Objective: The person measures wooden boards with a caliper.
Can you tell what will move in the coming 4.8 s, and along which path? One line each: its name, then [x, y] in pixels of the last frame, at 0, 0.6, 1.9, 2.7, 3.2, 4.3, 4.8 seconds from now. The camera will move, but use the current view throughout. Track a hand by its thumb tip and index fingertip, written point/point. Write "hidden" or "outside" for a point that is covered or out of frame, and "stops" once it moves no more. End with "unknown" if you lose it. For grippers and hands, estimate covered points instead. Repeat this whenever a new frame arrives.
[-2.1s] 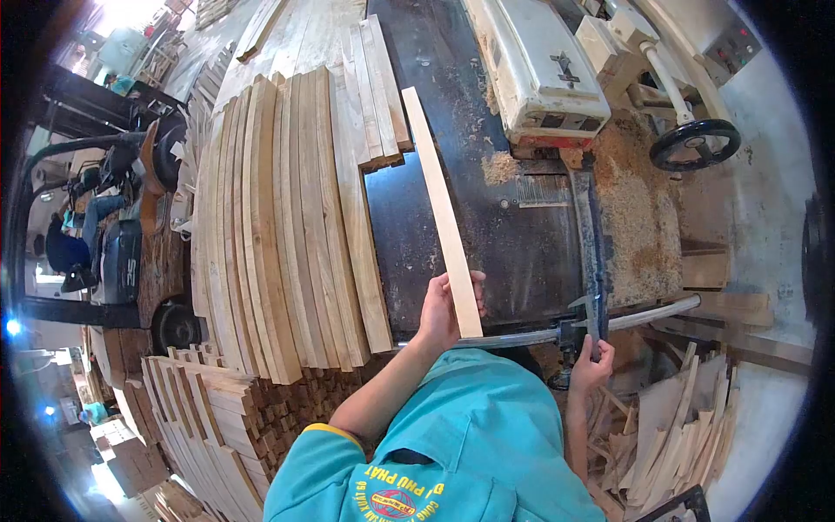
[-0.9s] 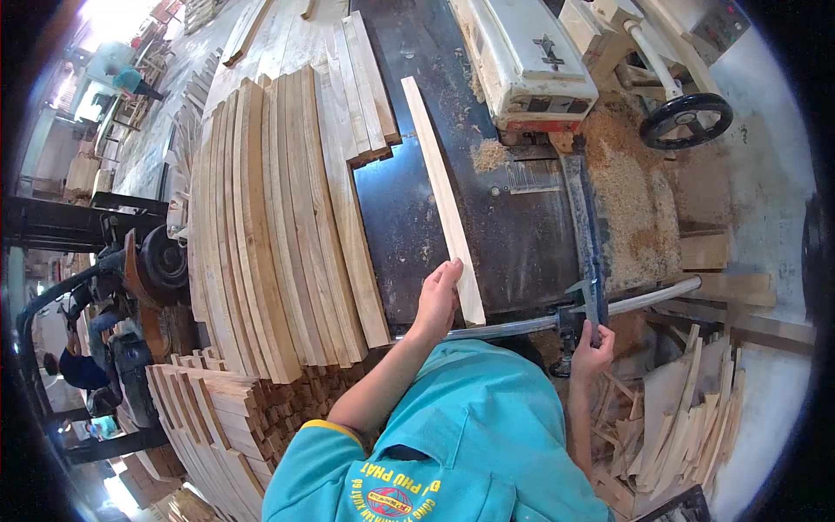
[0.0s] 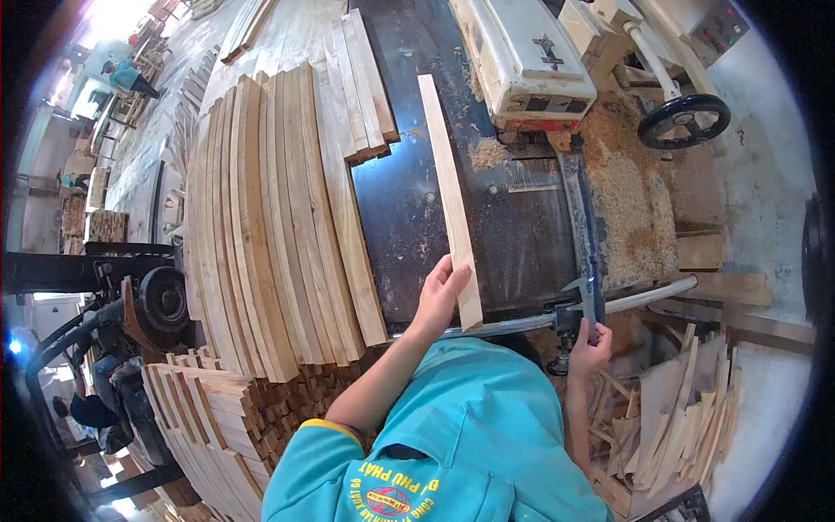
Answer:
light wooden board: [451, 198] [447, 172] [600, 301] [592, 292] [573, 293] [567, 292] [566, 290]
metal caliper: [587, 307] [588, 309] [593, 332] [594, 322] [596, 315] [568, 323] [570, 321]
left hand: [466, 265]/[471, 256] [462, 305]/[458, 281] [537, 381]/[541, 354] [539, 352]/[542, 350] [526, 342]/[541, 333] [513, 343]/[530, 335] [514, 340]/[530, 331]
right hand: [585, 319]/[595, 326] [584, 321]/[595, 325] [591, 353]/[613, 355] [594, 342]/[614, 337] [599, 340]/[614, 331] [567, 341]/[587, 346] [568, 339]/[589, 345]

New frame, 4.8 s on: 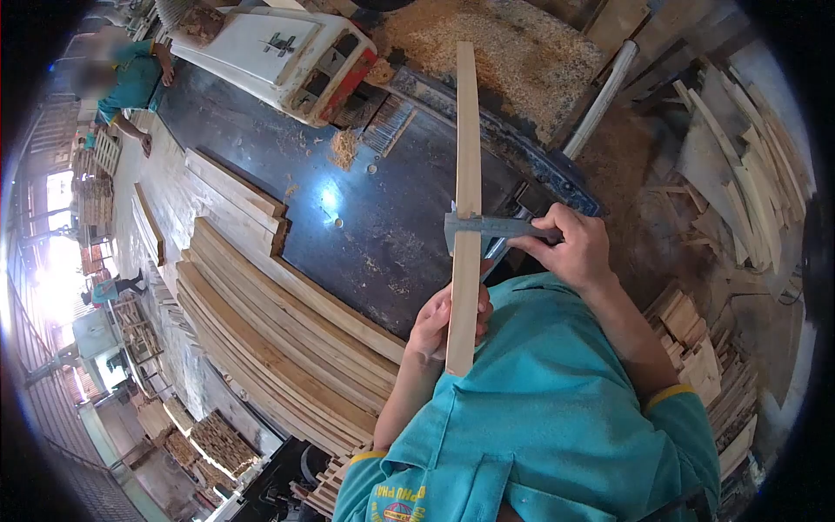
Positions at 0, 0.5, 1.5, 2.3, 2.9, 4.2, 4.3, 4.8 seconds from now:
light wooden board: [468, 202] [471, 200] [457, 190] [438, 194] [447, 221] [518, 273] [515, 270] [535, 273]
metal caliper: [498, 227] [499, 225] [509, 204] [712, 380] [758, 438] hidden hidden [596, 301]
left hand: [443, 303]/[481, 264] [447, 299]/[483, 262] [443, 269]/[483, 254] [425, 309]/[470, 283] [486, 362]/[472, 325] [579, 328]/[564, 323] [582, 330]/[564, 325] [597, 355]/[562, 344]
right hand: [512, 245]/[543, 229] [513, 242]/[545, 225] [526, 225]/[545, 216] outside/[573, 505] outside/[666, 506] unknown

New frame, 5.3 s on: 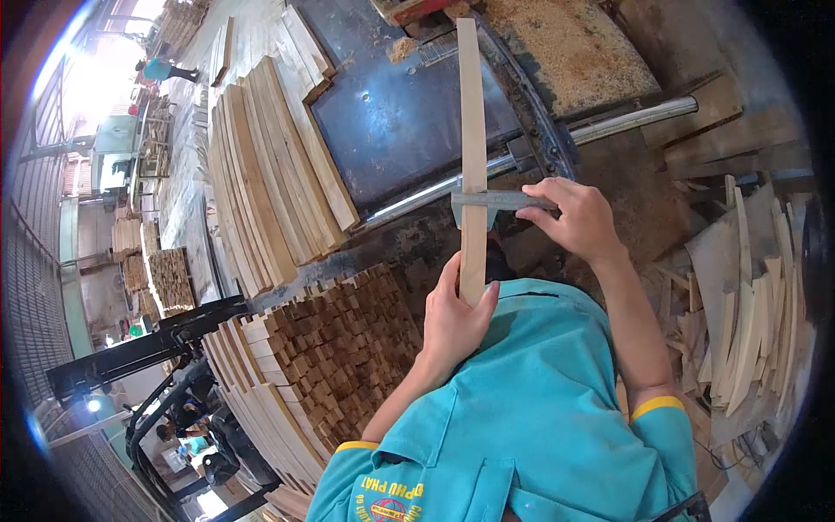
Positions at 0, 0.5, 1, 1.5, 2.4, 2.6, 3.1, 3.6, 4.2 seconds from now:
light wooden board: [474, 163] [471, 152] [459, 170] [456, 168] [457, 164] [458, 163] [456, 159] [436, 155] [442, 148]
metal caliper: [501, 201] [499, 188] [499, 161] [486, 176] [486, 175] [486, 175] [485, 172] [502, 156] [510, 155]
left hand: [496, 285]/[469, 253] [495, 276]/[467, 242] [459, 255]/[461, 231] [450, 257]/[466, 233] [449, 256]/[467, 230] [450, 255]/[467, 229] [448, 249]/[466, 226] [431, 230]/[458, 212] [440, 217]/[465, 201]
right hand: [523, 216]/[530, 191] [520, 202]/[528, 179] [522, 181]/[526, 154] [500, 192]/[531, 177] [500, 193]/[533, 177] [500, 192]/[533, 176] [498, 189]/[531, 171] [516, 175]/[538, 164] [525, 174]/[545, 162]

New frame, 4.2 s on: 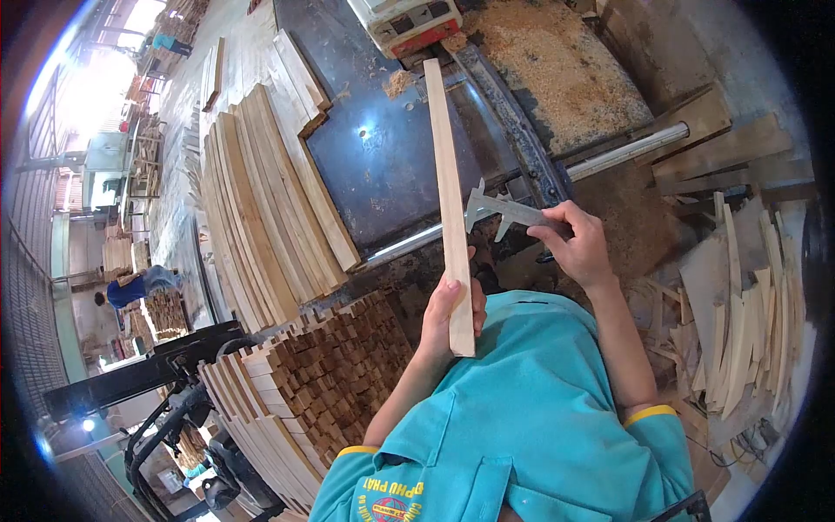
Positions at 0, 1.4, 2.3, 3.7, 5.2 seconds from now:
light wooden board: [450, 205] [456, 196] [464, 193] [461, 185] [497, 147]
metal caliper: [515, 211] [515, 201] [491, 219] [492, 204] [559, 242]
left hand: [451, 277]/[471, 254] [465, 262]/[469, 250] [479, 278]/[461, 250] [478, 270]/[461, 245] [537, 230]/[511, 197]
right hand: [530, 231]/[548, 218] [534, 222]/[547, 210] [512, 229]/[515, 205] [515, 215]/[518, 195] [576, 258]/[583, 242]

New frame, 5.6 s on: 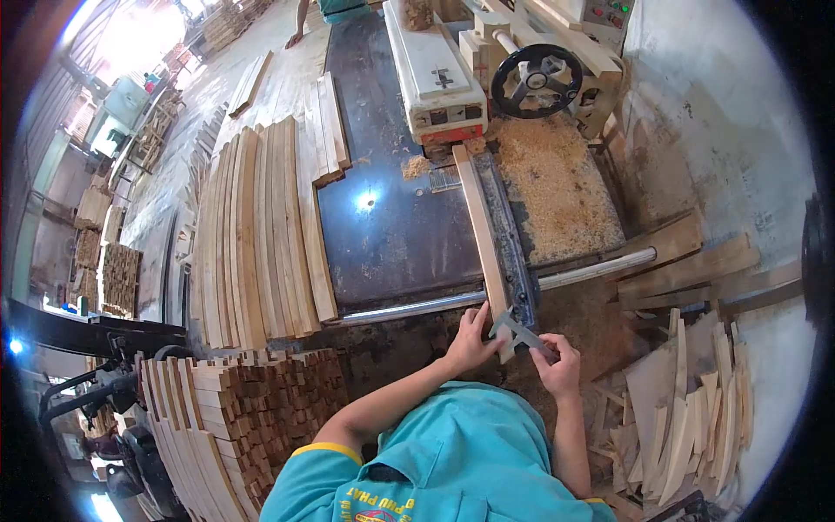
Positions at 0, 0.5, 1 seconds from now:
metal caliper: [523, 335] [532, 322] [531, 315]
left hand: [502, 341]/[484, 297] [506, 360]/[492, 303] [506, 359]/[491, 302]
right hand: [534, 349]/[544, 338] [540, 338]/[550, 327] [540, 331]/[550, 320]

